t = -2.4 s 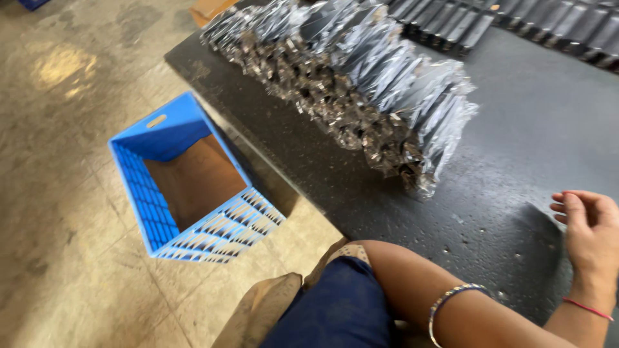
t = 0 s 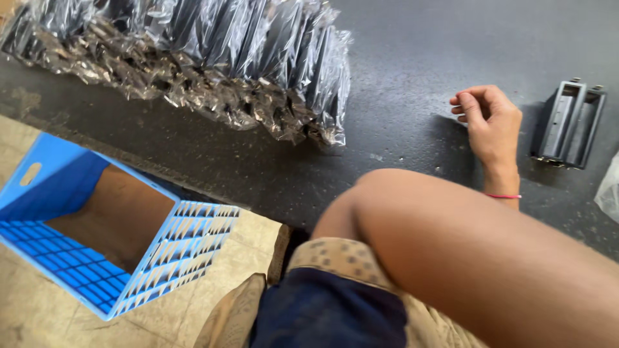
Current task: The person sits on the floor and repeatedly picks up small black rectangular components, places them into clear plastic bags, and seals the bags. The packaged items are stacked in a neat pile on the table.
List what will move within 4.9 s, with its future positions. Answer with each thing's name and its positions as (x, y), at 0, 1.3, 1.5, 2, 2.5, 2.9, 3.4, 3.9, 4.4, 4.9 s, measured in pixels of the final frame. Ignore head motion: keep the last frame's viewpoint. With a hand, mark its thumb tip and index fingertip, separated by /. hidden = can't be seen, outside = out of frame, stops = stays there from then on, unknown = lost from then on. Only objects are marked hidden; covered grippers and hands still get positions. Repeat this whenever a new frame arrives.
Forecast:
black rectangular battery holder: (585, 128) (572, 103) (522, 103) (540, 108) stops
black rectangular battery holder: (558, 122) (573, 104) (529, 103) (508, 110) (532, 87) stops
small clear plastic bag: hidden hidden hidden hidden hidden hidden outside (500, 103) (515, 124) (508, 133)
right hand: (463, 94)/(460, 95) (500, 126)/(542, 105) (455, 123)/(501, 98) (555, 183)/(568, 172) outside outside outside (511, 116)/(551, 77) (547, 96)/(548, 96) (482, 73)/(483, 72)

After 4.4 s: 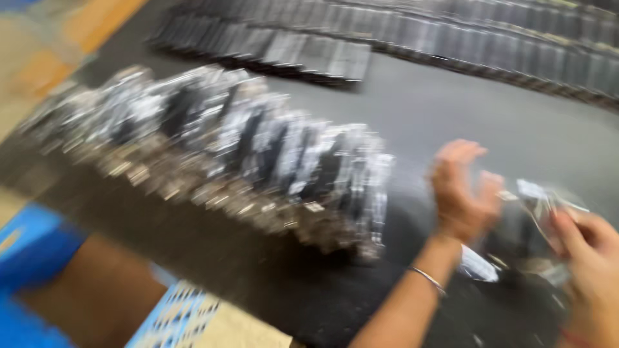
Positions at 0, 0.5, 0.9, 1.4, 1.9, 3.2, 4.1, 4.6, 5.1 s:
black rectangular battery holder: (573, 237) (573, 237) (573, 237) (573, 237) (573, 237) (573, 237) (577, 233) (581, 238) (586, 244)
small clear plastic bag: (527, 232) (521, 239) (517, 244) (497, 270) (483, 263) (478, 271) (596, 237) (551, 206) (551, 176)
left hand: (489, 181)/(479, 160) (534, 205)/(518, 202) (536, 211)/(527, 194) (503, 201)/(502, 207) (490, 194)/(491, 199) (479, 184)/(480, 194) (541, 257)/(523, 235) (528, 234)/(540, 218) (501, 209)/(515, 183)
right hand: (556, 212)/(555, 209) (488, 179)/(488, 178) (518, 206)/(518, 203) (533, 221)/(525, 223) (521, 219)/(517, 217) (507, 234)/(489, 236) (557, 214)/outside (520, 220)/(551, 189) (504, 224)/(509, 191)

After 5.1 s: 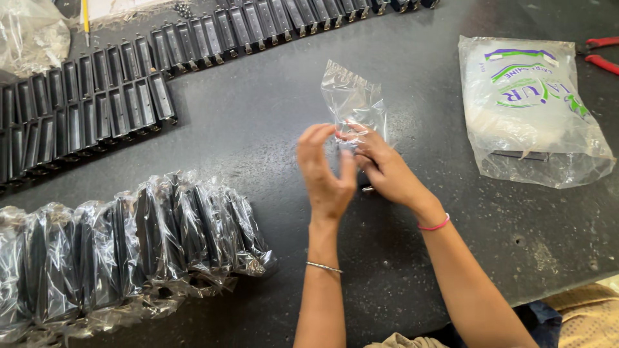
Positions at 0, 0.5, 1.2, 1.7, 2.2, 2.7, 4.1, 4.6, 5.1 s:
black rectangular battery holder: (376, 145) (376, 145) (407, 137) (369, 141) (384, 118) (349, 137) (339, 147) (352, 169) (356, 169)
small clear plastic bag: (355, 104) (311, 136) (314, 133) (324, 125) (367, 116) (359, 138) (341, 129) (347, 162) (350, 164)
left hand: (341, 153)/(331, 129) (304, 153)/(307, 140) (331, 147)/(327, 133) (351, 145)/(352, 123) (398, 165)/(406, 149) (336, 139)/(335, 124) (312, 144)/(302, 133) (331, 144)/(327, 143) (352, 162)/(342, 152)
right hand: (357, 161)/(340, 134) (369, 157)/(358, 141) (422, 134)/(411, 132) (385, 146)/(374, 136) (394, 136)/(379, 120) (353, 155)/(351, 140) (362, 142)/(361, 132) (362, 148)/(355, 136) (366, 147)/(359, 135)

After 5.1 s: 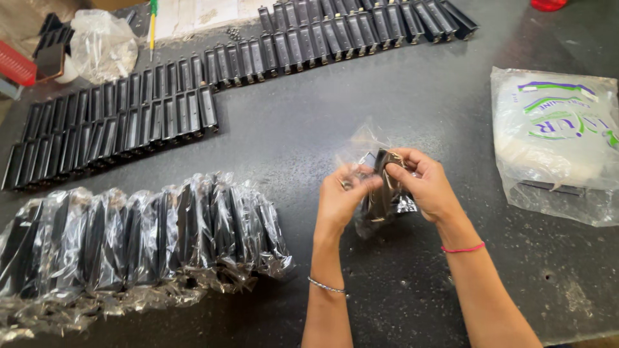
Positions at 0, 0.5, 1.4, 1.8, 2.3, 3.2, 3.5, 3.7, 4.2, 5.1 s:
black rectangular battery holder: (382, 186) (371, 203) (370, 199) (377, 193) (379, 181) (383, 186) stops
small clear plastic bag: (375, 182) (370, 203) (374, 201) (382, 192) (382, 178) (386, 178) (386, 180) stops
left hand: (378, 180)/(369, 170) (361, 170)/(357, 163) (374, 168)/(375, 158) (381, 167)/(376, 165) (385, 172)/(380, 164) (383, 180)/(381, 169) (380, 182)/(379, 171) (380, 181)/(380, 171) (391, 181)/(390, 172) (392, 181)/(385, 173)
right hand: (392, 167)/(387, 155) (376, 182)/(369, 168) (384, 181)/(377, 165) (397, 170)/(387, 159) (392, 171)/(383, 155) (385, 170)/(381, 163) (384, 172)/(380, 168) (394, 170)/(381, 170) (398, 176)/(389, 167) (401, 175)/(391, 171)

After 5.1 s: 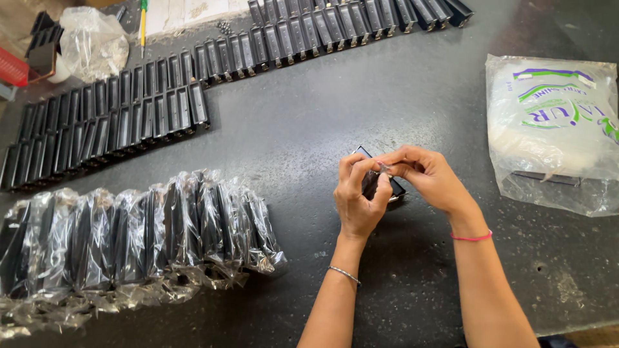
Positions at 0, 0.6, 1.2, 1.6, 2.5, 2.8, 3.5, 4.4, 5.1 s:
black rectangular battery holder: (370, 183) (348, 177) (276, 218) (264, 219) (281, 214) stops
black rectangular battery holder: (384, 180) (384, 180) (384, 180) (384, 180) (408, 187) (409, 187) (409, 187) (408, 184) (395, 181)
small clear plastic bag: (374, 178) (349, 173) (275, 218) (264, 219) (281, 212) stops
left hand: (382, 175)/(375, 167) (376, 167)/(359, 149) (308, 189)/(291, 169) (295, 187)/(292, 172) (409, 172)/(392, 145) (405, 168)/(394, 151) (405, 167)/(397, 153) (400, 163)/(393, 149) (522, 212)/(539, 184)
right hand: (393, 168)/(382, 165) (386, 160)/(380, 152) (375, 163)/(370, 153) (409, 144)/(404, 137) (555, 147)/(568, 122) (525, 148)/(534, 137) (541, 147)/(543, 135) (576, 148)/(586, 151) (563, 152)/(552, 149)

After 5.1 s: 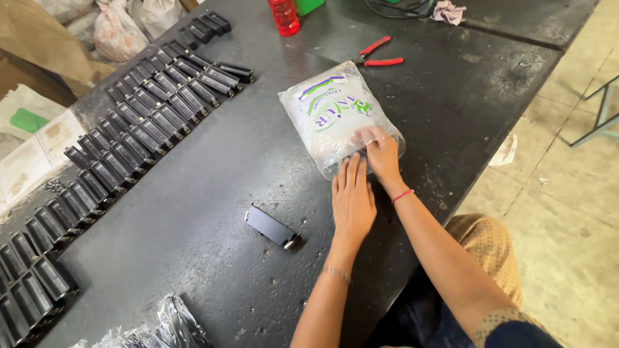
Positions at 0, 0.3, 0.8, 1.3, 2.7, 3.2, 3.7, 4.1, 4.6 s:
small clear plastic bag: hidden hidden (388, 254) (306, 253) (269, 255) (264, 269) (275, 276) (276, 273) (276, 264)
left hand: (367, 185)/(360, 161) (360, 159)/(347, 139) (366, 161)/(358, 147) (262, 216)/(279, 200) (235, 228)/(235, 228) (233, 229)/(231, 228) (233, 225)/(242, 232) (230, 231)/(230, 231) (237, 222)/(248, 234)
right hand: (363, 130)/(357, 131) (363, 136)/(358, 132) (393, 211)/(390, 220) (275, 190)/(267, 190) (257, 219)/(255, 208) (251, 225)/(250, 220) (250, 219)/(255, 222) (251, 229)/(252, 227) (251, 216)/(262, 221)

